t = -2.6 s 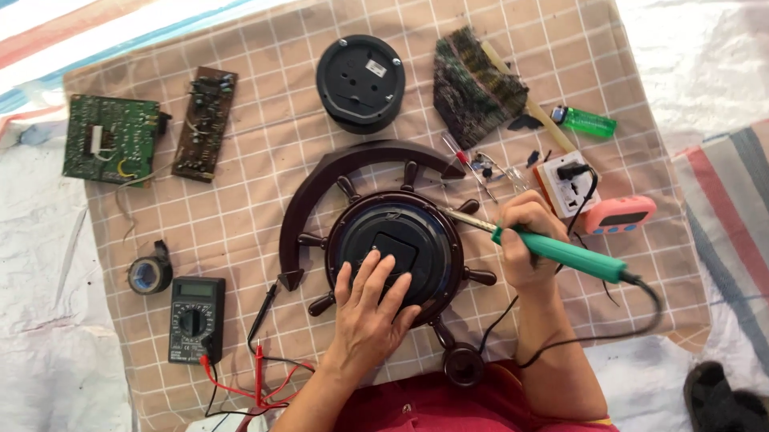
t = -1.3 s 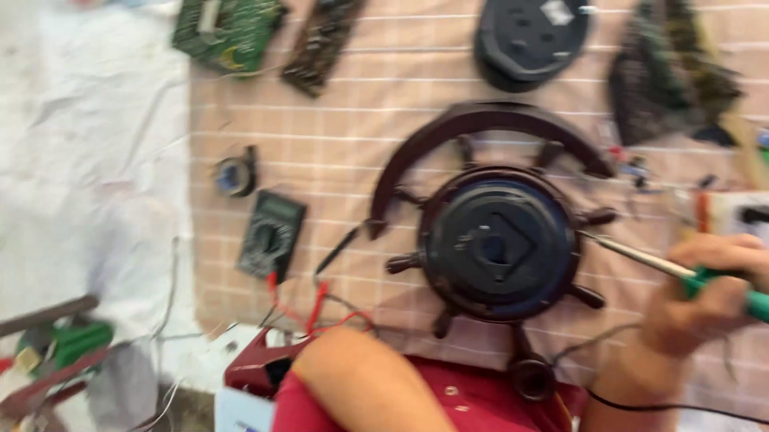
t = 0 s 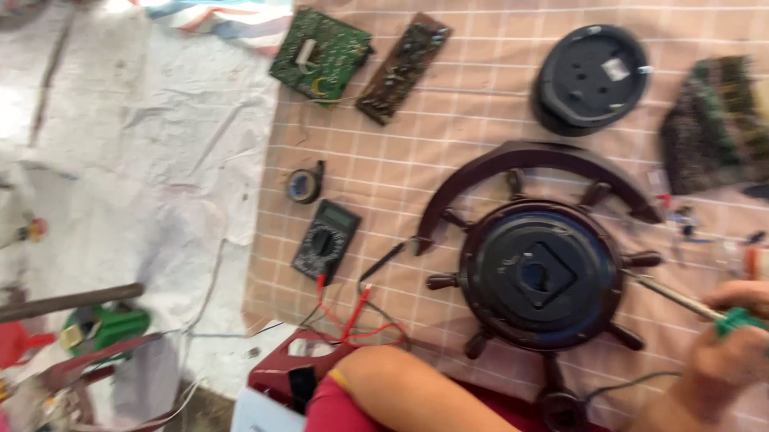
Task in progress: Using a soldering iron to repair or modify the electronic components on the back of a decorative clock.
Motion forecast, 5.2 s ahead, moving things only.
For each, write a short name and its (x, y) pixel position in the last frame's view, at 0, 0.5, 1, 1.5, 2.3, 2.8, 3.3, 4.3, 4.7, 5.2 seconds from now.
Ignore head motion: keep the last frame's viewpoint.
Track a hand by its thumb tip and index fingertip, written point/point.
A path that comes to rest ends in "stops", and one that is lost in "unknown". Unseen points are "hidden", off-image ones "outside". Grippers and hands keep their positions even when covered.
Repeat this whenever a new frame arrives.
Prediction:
green-handled soldering iron: (743, 325) outside outside outside outside outside (724, 305) (687, 289) (607, 279) (558, 278)
right hand: (762, 324)/(714, 301) outside/(751, 322) outside/(740, 311) outside/(742, 318) outside/(761, 308) outside/(745, 294) (697, 292)/(683, 267) (658, 279)/(656, 257) (580, 272)/(579, 249) (530, 271)/(526, 256)

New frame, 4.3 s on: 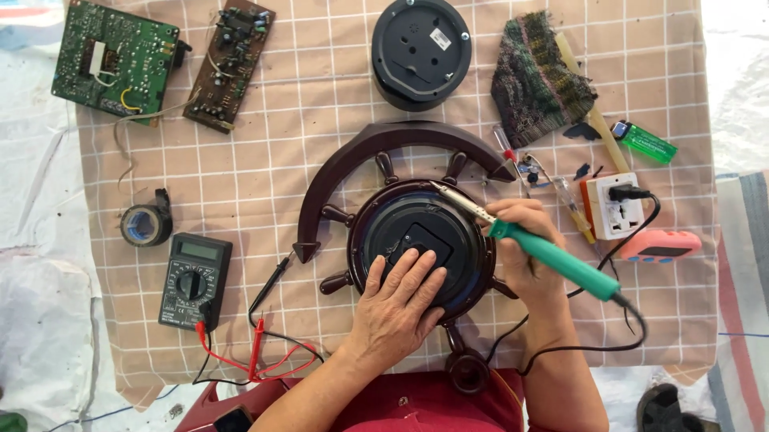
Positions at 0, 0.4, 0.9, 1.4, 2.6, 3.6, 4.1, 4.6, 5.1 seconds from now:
green-handled soldering iron: (526, 242) (462, 253) (419, 267) (422, 263) (439, 287) (446, 310) (544, 329) (601, 288) (610, 278)
left hand: (442, 306)/(444, 271) (441, 307)/(443, 272) (435, 308)/(436, 271) (439, 308)/(439, 267) (361, 296)/(360, 279) (353, 291)/(346, 267) (396, 301)/(401, 278) (426, 303)/(425, 267) (426, 302)/(425, 268)
right hand: (503, 240)/(500, 218) (438, 254)/(434, 231) (393, 267)/(388, 251) (395, 263)/(389, 251) (402, 284)/(402, 281) (402, 320)/(405, 322) (499, 335)/(498, 331) (575, 298)/(558, 293) (590, 284)/(573, 279)

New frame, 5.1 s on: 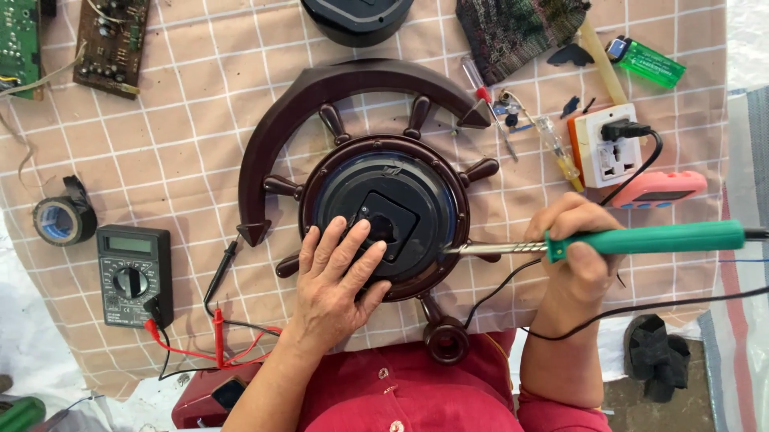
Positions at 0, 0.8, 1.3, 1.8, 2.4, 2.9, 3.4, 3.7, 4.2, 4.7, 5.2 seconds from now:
green-handled soldering iron: (597, 242) (611, 237) (612, 237) (593, 231) (565, 231) (582, 235) (592, 243) (596, 247) (623, 256) (637, 258) (606, 256)
right hand: (574, 251)/(555, 243) (590, 235)/(572, 231) (591, 228)/(575, 221) (574, 222)/(562, 211) (542, 229)/(533, 211) (561, 231)/(552, 214) (572, 234)/(564, 220) (575, 238)/(567, 225) (594, 246)/(582, 235) (607, 248)/(595, 239) (585, 250)/(580, 228)

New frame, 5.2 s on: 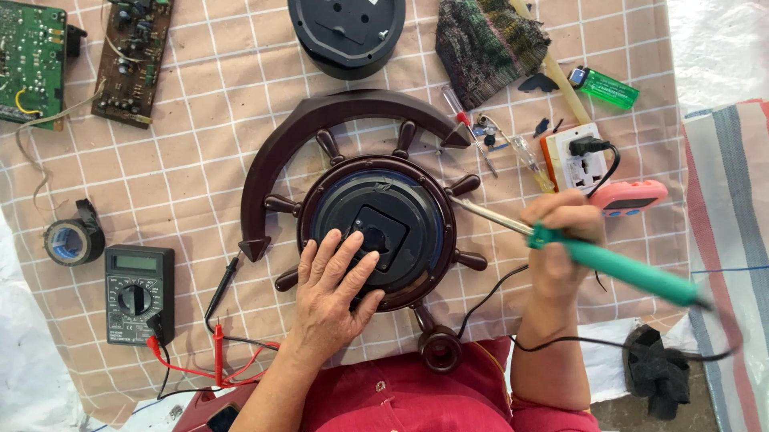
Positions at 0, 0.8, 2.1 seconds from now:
green-handled soldering iron: (573, 250) (577, 263) (589, 251)
right hand: (553, 245)/(550, 227) (555, 257)/(545, 241) (565, 248)/(548, 244)

